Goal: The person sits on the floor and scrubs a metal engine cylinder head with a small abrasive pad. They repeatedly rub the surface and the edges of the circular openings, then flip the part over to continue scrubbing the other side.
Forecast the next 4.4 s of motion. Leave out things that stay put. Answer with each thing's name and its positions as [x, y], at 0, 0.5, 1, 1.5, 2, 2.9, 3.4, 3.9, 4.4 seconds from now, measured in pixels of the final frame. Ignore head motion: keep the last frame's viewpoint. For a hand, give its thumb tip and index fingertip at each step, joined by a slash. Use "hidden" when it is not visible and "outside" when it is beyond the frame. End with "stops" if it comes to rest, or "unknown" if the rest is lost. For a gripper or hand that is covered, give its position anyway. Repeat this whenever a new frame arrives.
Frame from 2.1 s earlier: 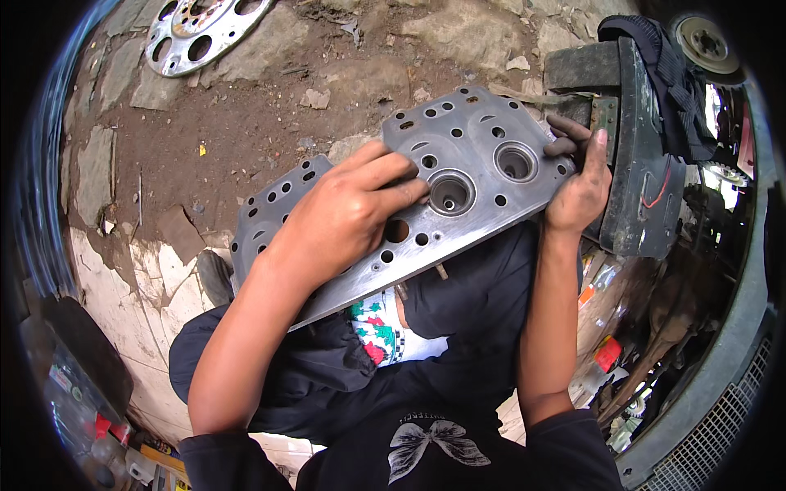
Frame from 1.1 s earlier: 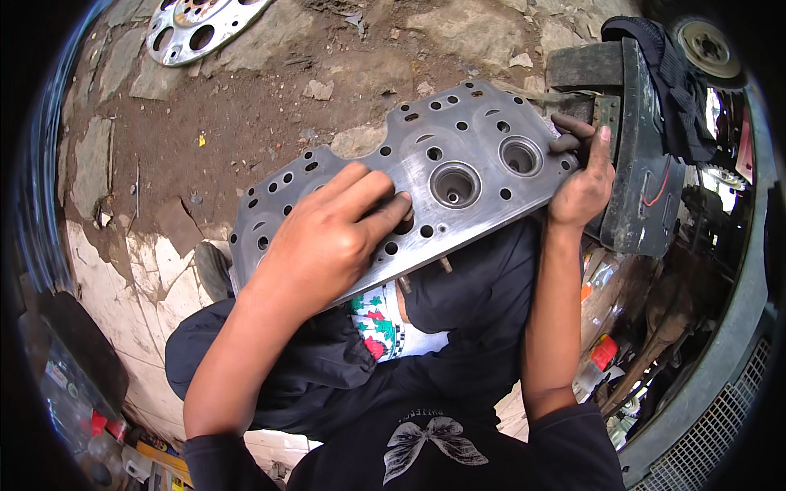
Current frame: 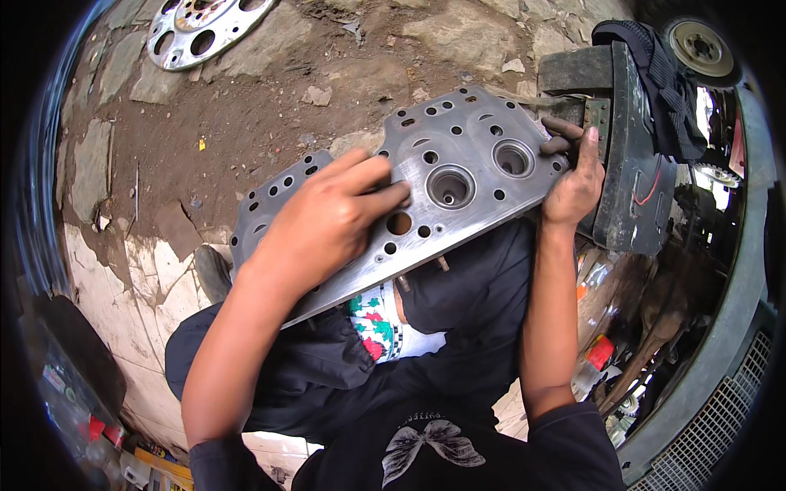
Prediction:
small reddish-brown abrasive pad: hidden [414, 189] [418, 186] [422, 183] [425, 180] hidden hidden [442, 220] [437, 228]
left hand: [374, 214]/[410, 182] [385, 202]/[423, 174] [384, 207]/[422, 181] [366, 211]/[408, 185] [387, 194]/[425, 170] [369, 230]/[410, 207] [386, 241]/[413, 212] [403, 241]/[443, 211] [409, 236]/[434, 216]

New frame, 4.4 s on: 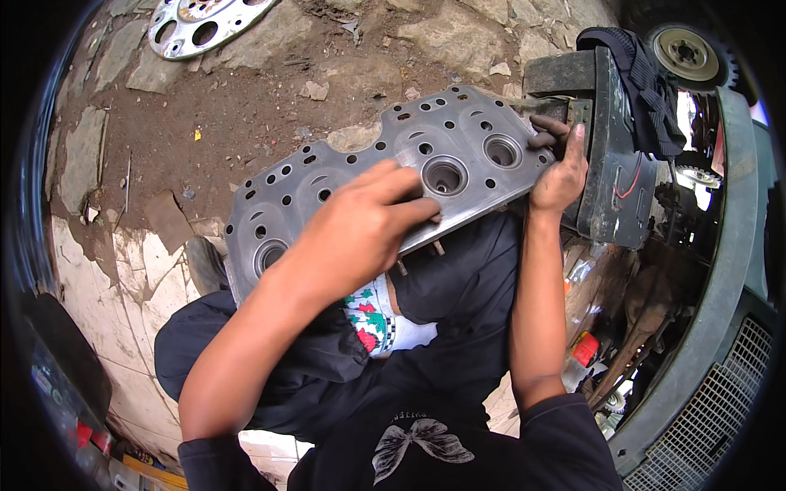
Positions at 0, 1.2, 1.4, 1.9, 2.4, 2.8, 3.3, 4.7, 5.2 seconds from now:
metal engine cylinder head: [381, 188] [364, 157] [370, 159] [376, 199] [377, 201] [392, 209] [382, 231] [367, 172] [370, 180]
left hand: [405, 222]/[430, 203] [250, 172]/[209, 180] [258, 177]/[216, 180] [266, 222]/[225, 219] [255, 201]/[218, 188] [271, 205]/[232, 189] [252, 223]/[214, 208] [233, 152]/[215, 173] [229, 163]/[223, 179]
right hand: [586, 127]/[534, 116] [470, 106]/[491, 101] [476, 110]/[502, 101] [490, 120]/[513, 114] [505, 131]/[518, 123] [518, 143]/[528, 135] [507, 164]/[517, 157] [489, 103]/[503, 109] [479, 122]/[499, 104]

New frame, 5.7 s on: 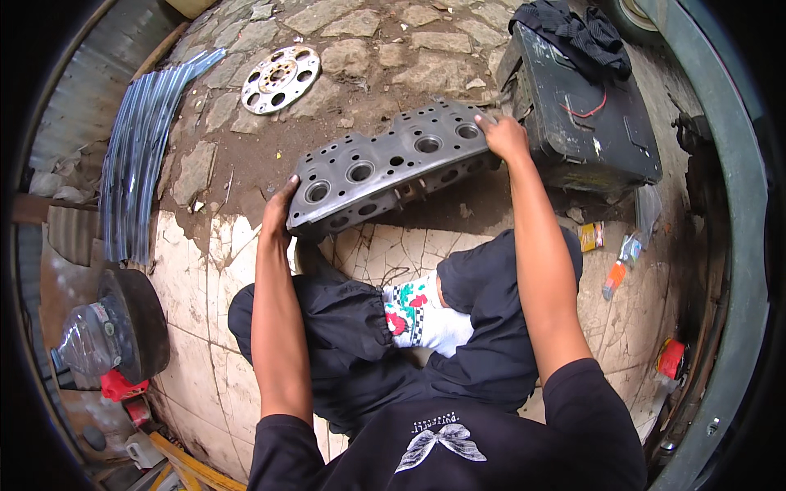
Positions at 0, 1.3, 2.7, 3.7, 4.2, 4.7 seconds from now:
metal engine cylinder head: [392, 167] [373, 159] [370, 171] [376, 168] [380, 172] [359, 153]
left hand: [296, 177]/[309, 182] [282, 193]/[288, 189] [324, 183]/[312, 196] [420, 101]/[392, 81] [402, 89]/[370, 75] [332, 198]/[292, 204]
right hand: [471, 116]/[491, 119] [452, 104]/[481, 110] [393, 123]/[425, 107] [327, 270]/[380, 236] [328, 273]/[380, 239] [326, 239]/[378, 205]

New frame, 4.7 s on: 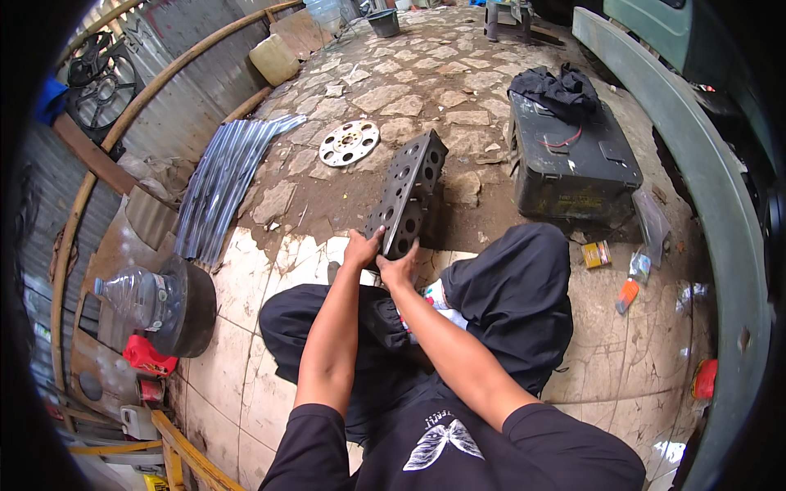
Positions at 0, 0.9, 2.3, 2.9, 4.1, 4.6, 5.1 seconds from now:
metal engine cylinder head: [407, 196] [408, 225] [399, 234] [400, 253] [403, 243] [392, 229] [392, 229]
small reddish-brown abrasive pad: hidden hidden hidden hidden hidden [376, 265] [384, 235]
left hand: [384, 227]/[353, 234] [410, 164]/[388, 168] [332, 193]/[326, 201] [302, 255]/[307, 257] [302, 229]/[297, 234] [362, 256]/[369, 249] [402, 218]/[388, 225]
right hand: [376, 257]/[419, 238] [421, 277]/[439, 242] [454, 256]/[465, 247] [489, 242]/[483, 231] [487, 189]/[489, 184] [371, 275]/[369, 246] [382, 239]/[387, 227]

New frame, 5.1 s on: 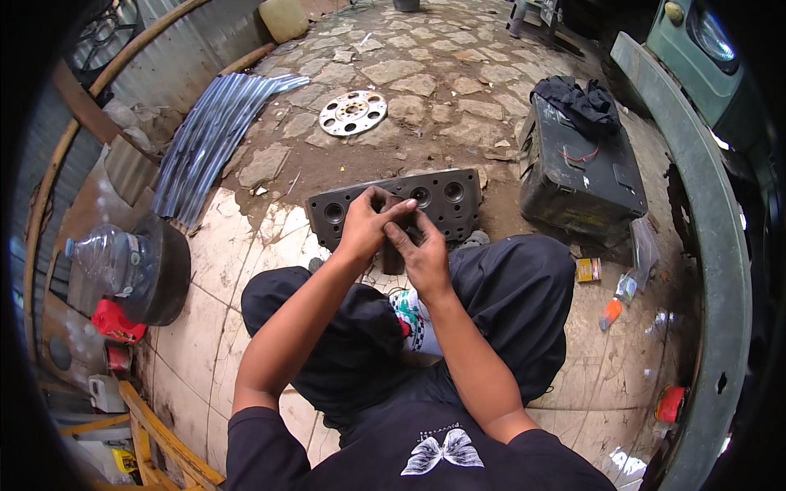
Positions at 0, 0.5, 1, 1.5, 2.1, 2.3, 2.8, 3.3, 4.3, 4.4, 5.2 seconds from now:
metal engine cylinder head: [394, 215] [412, 225] [413, 227] [412, 227] [393, 235] [386, 239] [402, 236] [417, 228] [411, 228] [411, 228] [417, 226]
small reddish-brown abrasive pad: [395, 218] [466, 199] [438, 208] [454, 195] [457, 193] [412, 197] [448, 190] [462, 195] [467, 192] [456, 192] [423, 194]
left hand: [419, 204]/[399, 208] [367, 180]/[356, 184] [371, 190]/[360, 188] [362, 183]/[352, 184] [316, 181]/[311, 194] [312, 183]/[307, 197] [315, 180]/[313, 195] [353, 188]/[341, 192] [320, 189]/[314, 194] [321, 188]/[316, 193] [325, 185]/[315, 194]
right hand: [394, 224]/[399, 210] [452, 192]/[460, 193] [432, 195]/[440, 196] [439, 185]/[445, 185] [443, 185]/[451, 185] [403, 189]/[409, 187] [437, 180]/[447, 181] [449, 184]/[459, 185] [455, 183]/[465, 185] [442, 185]/[452, 185] [419, 184]/[431, 182]

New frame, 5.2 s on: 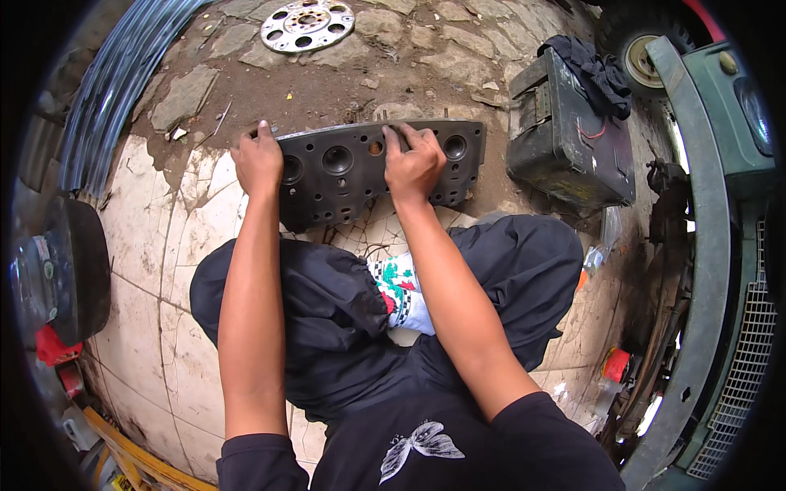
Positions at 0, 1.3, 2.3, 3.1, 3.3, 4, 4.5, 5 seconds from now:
metal engine cylinder head: [376, 169] [369, 179] [375, 174] [376, 163] [373, 160] [360, 172] [363, 164] [363, 160]
small reddish-brown abrasive pad: [402, 139] [368, 142] [430, 141] [473, 114] [471, 117] [533, 153] [501, 133] [444, 115]
left hand: [260, 121]/[245, 133] [226, 124]/[242, 140] [240, 115]/[251, 134] [216, 127]/[221, 141] [220, 127]/[224, 138] [484, 132]/[468, 111] [333, 112]/[314, 97] [342, 160]/[311, 118]
right hand: [397, 126]/[412, 124] [362, 127]/[374, 123] [408, 130]/[418, 127] [473, 110]/[470, 104] [468, 112]/[465, 106] [555, 134]/[542, 131] [513, 109]/[507, 106] [438, 109]/[443, 102]

